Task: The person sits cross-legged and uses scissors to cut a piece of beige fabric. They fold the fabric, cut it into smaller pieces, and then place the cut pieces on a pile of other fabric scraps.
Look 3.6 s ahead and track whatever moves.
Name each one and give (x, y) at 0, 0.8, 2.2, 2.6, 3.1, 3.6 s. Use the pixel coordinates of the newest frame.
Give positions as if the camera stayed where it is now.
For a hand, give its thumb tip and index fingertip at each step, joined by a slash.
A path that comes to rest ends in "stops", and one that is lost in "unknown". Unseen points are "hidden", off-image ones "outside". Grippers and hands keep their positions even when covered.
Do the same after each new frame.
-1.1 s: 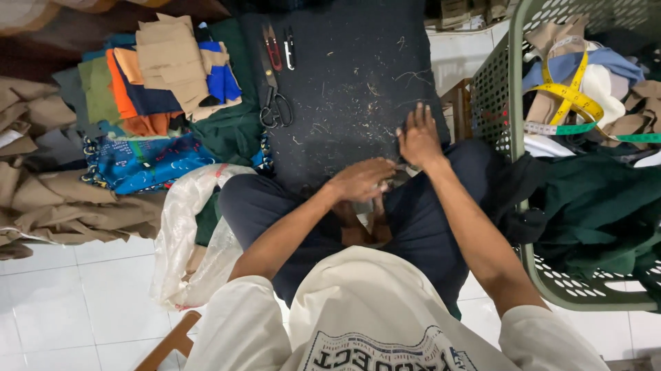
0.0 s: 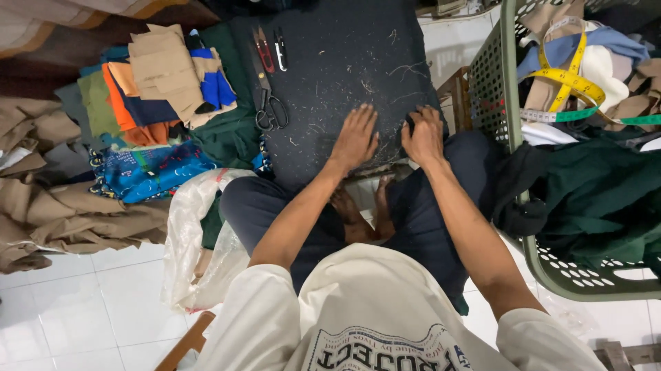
small beige fabric scrap: hidden (434, 99) (426, 115) (425, 121) hidden hidden
left hand: (378, 134)/(377, 113) (404, 169)/(408, 155) (408, 69)/(404, 70) (407, 86)/(404, 89) (366, 212)/(366, 201) (346, 178)/(347, 173)
right hand: (406, 122)/(411, 114) (434, 98)/(428, 103) (419, 106)/(419, 108) (419, 111)/(420, 112) (384, 129)/(390, 118) (359, 125)/(355, 114)

